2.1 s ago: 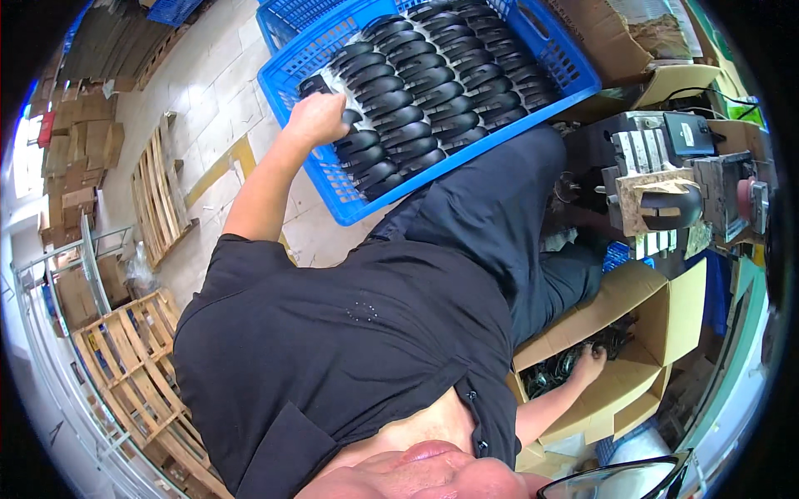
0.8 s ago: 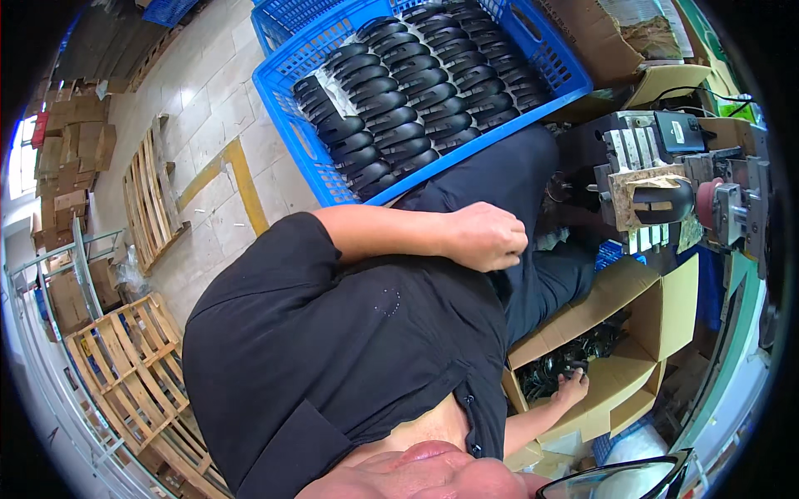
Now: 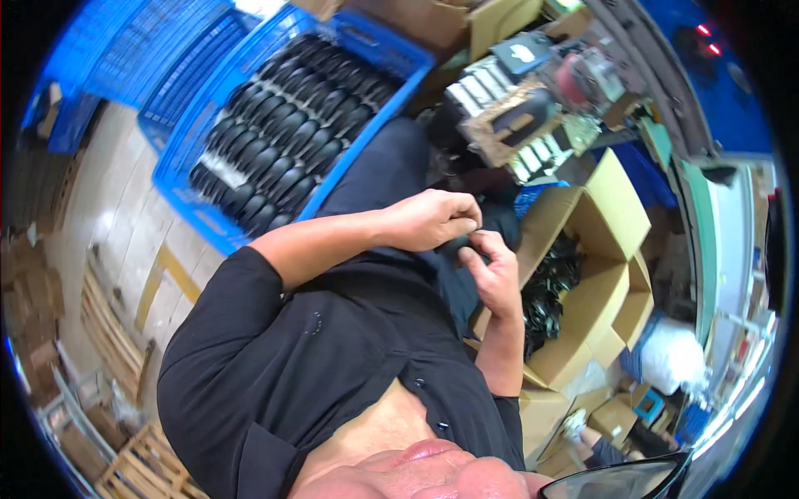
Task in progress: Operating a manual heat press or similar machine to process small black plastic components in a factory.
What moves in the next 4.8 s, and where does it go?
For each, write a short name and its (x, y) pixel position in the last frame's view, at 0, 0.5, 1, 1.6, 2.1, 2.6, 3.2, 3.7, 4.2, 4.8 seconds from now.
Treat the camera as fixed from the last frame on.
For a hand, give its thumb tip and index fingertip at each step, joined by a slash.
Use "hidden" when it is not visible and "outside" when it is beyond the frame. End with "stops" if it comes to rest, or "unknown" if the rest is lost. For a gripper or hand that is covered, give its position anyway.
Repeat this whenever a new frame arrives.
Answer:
black plastic mouse shell: (522, 115) (544, 110) (430, 96) (210, 164) (228, 184) hidden hidden hidden hidden (215, 182)
black plastic mouse shell: (467, 246) (551, 177) (533, 117) (525, 116) (525, 116) (525, 116) (525, 116) (525, 116) (525, 116) (484, 89)
black plastic mouse shell: hidden hidden hidden hidden hidden hidden (553, 320) (473, 237) (500, 202) (530, 117)
left hand: (473, 228)/(474, 223) (545, 132)/(535, 99) (431, 118)/(407, 99) (218, 173)/(210, 163) (222, 193)/(222, 186) (256, 158)/(247, 154) (398, 161)/(397, 154) (451, 253)/(458, 239) (492, 199)/(482, 177) (491, 116)/(463, 95)
right hand: (461, 255)/(465, 241) (550, 191)/(552, 189) (535, 119)/(552, 118) (538, 281)/(551, 274) (507, 296)/(508, 295) (492, 288)/(492, 288) (546, 312)/(542, 314) (494, 239)/(491, 231) (506, 218)/(517, 200) (542, 124)/(553, 118)

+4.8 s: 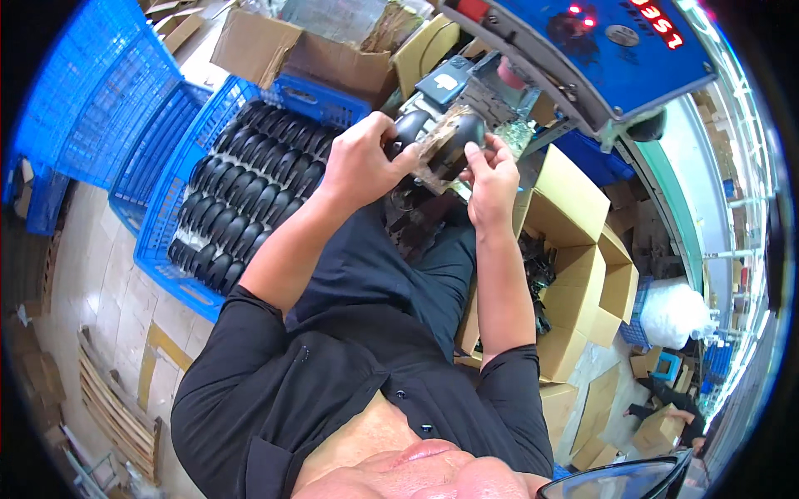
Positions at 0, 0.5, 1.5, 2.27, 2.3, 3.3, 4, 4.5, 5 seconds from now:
black plastic mouse shell: (407, 130) (214, 209) (190, 247) (195, 250) (195, 251) (189, 257) stops
black plastic mouse shell: (458, 141) (456, 144) (456, 144) (456, 144) (456, 144) (456, 144) (456, 144) (456, 144) (422, 126)
black plastic mouse shell: hidden hidden hidden hidden hidden (458, 272) (418, 247) (474, 225) (464, 147)
left hand: (419, 152)/(391, 140) (224, 223)/(209, 219) (189, 260)/(182, 250) (195, 263)/(187, 253) (195, 264)/(187, 254) (430, 300)/(433, 262) (418, 291)/(406, 282) (453, 183)/(438, 145) (428, 148)/(401, 131)
right hand: (469, 144)/(480, 135) (523, 233)/(533, 224) (492, 310)/(497, 306) (508, 309)/(509, 316) (509, 307)/(510, 315) (470, 279)/(472, 264) (440, 262)/(444, 237) (487, 233)/(496, 218) (475, 150)/(484, 140)

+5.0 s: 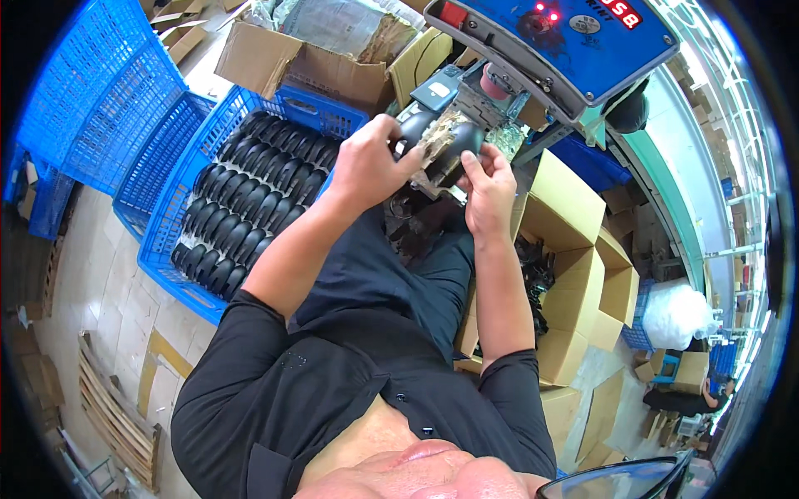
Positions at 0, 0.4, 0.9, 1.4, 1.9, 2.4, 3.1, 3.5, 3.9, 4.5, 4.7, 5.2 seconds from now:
black plastic mouse shell: (415, 130) (296, 207) (180, 241) (189, 251) stops
black plastic mouse shell: (456, 148) (446, 146) (446, 146) (446, 146) (446, 146) (446, 146) (453, 137) (411, 125) (287, 185) (176, 237) (180, 243) (182, 241)
black plastic mouse shell: hidden hidden hidden hidden hidden (534, 279) (474, 205) (458, 153) (446, 146) stops
left hand: (421, 150)/(395, 135) (302, 224)/(288, 210) (176, 253)/(173, 245) (182, 259)/(183, 254) (252, 234)/(244, 234) (388, 260)/(386, 243) (461, 166)/(449, 133) (420, 150)/(394, 136) (288, 203)/(271, 195) (169, 244)/(167, 236) (172, 250)/(171, 241) (176, 251)/(175, 243)
right hand: (467, 151)/(475, 143) (496, 198)/(506, 190) (494, 326)/(500, 320) (494, 336)/(498, 332) (510, 334)/(508, 332) (533, 291)/(546, 275) (474, 221)/(475, 212) (466, 161)/(482, 151) (485, 183)/(499, 171) (500, 329)/(509, 321) (496, 345)/(504, 337) (493, 353)/(497, 346)

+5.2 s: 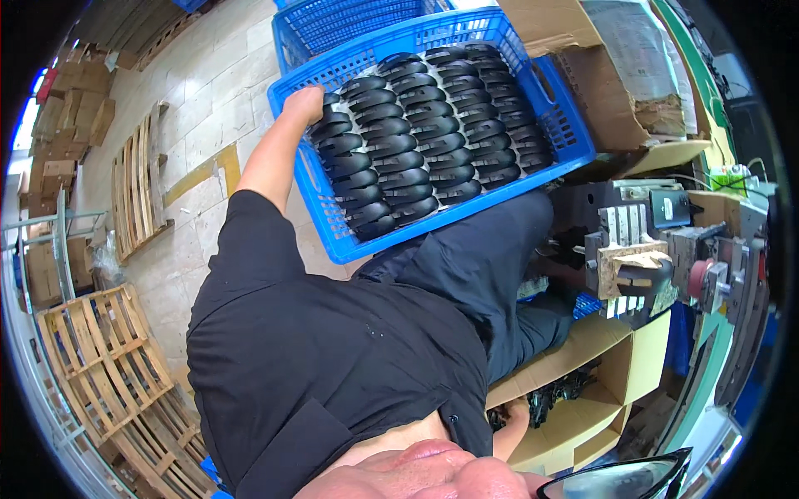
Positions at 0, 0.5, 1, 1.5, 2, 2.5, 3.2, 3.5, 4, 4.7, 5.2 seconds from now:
black plastic mouse shell: hidden hidden hidden (586, 377) (621, 342) (584, 413) hidden hidden hidden hidden hidden
newspaper sheet: (637, 60) (637, 60) (637, 60) (637, 60) (637, 60) (637, 60) (637, 60) (637, 60) (637, 60) (629, 34) (654, 51)
left hand: (313, 106)/(317, 97) (326, 114)/(327, 111) (323, 114)/(322, 111) (516, 190)/(518, 175) (650, 300)/(661, 262) (546, 258)/(540, 244) (566, 214)/(556, 203) (596, 203)/(584, 191) (617, 160)/(601, 149) (648, 77)/(667, 60) (657, 52)/(653, 50)
right hand: (494, 404)/(500, 400) (522, 398)/(532, 390) (523, 391)/(530, 388) (582, 384)/(590, 381) (617, 357)/(627, 352) (579, 417)/(586, 416) (613, 386)/(627, 385) unknown

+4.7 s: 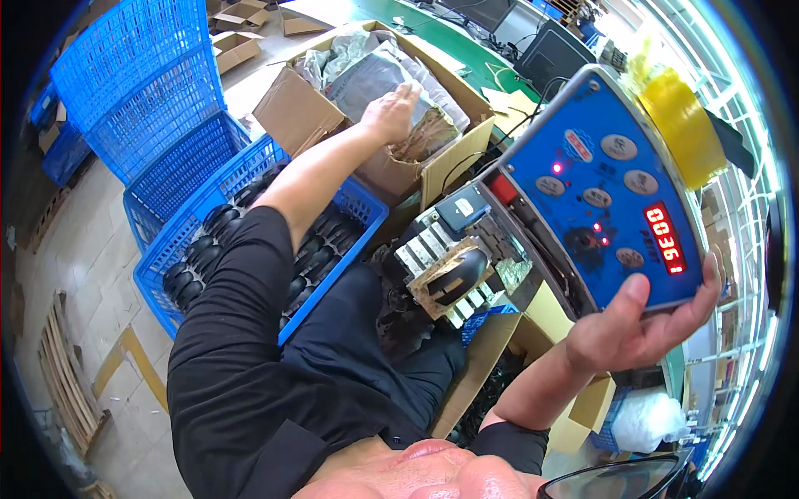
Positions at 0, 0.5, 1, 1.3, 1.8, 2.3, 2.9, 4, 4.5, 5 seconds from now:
newspaper sheet: (378, 90) (406, 87) (354, 119) (320, 243) (312, 276) (311, 293) (297, 294) (268, 247) stops
left hand: (407, 115)/(418, 87) (407, 87)/(406, 87) (261, 195)/(262, 180) (258, 315)/(262, 301) (254, 319)/(243, 308) (260, 354)/(276, 339) (209, 302)/(203, 280) (195, 273)/(188, 266) (211, 266)/(189, 244) (197, 241)/(193, 240)
right hand: (642, 268)/(710, 251) (655, 276)/(710, 246) (526, 393)/(602, 377) (351, 293)/(387, 262) (347, 311)/(362, 284) (353, 307)/(373, 283) (364, 299)/(383, 277) (339, 310)/(346, 288) (342, 313)/(345, 295) (339, 312)/(340, 298)

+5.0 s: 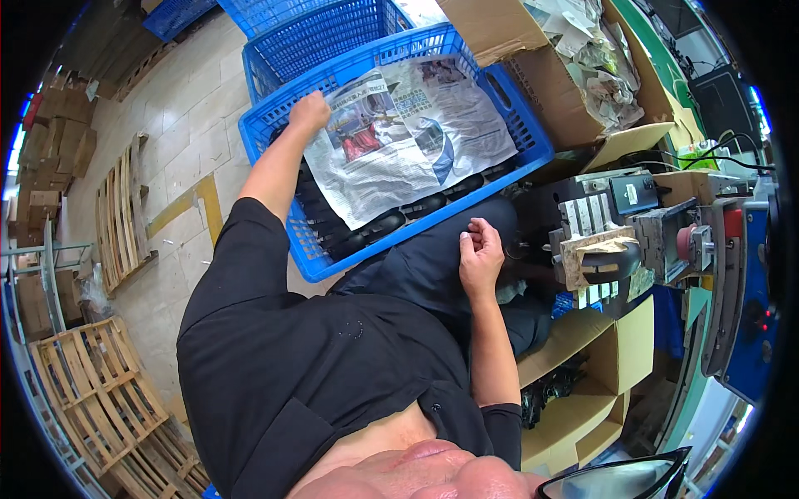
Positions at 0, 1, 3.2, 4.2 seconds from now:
newspaper sheet: (402, 137) (401, 140) (433, 152) (433, 152)
left hand: (323, 105)/(318, 102) (332, 108)/(322, 103) (420, 169)/(424, 131) (417, 170)/(416, 140)
right hand: (466, 233)/(473, 219) (466, 232)/(471, 222) (504, 375)/(517, 384) (511, 386)/(529, 386)

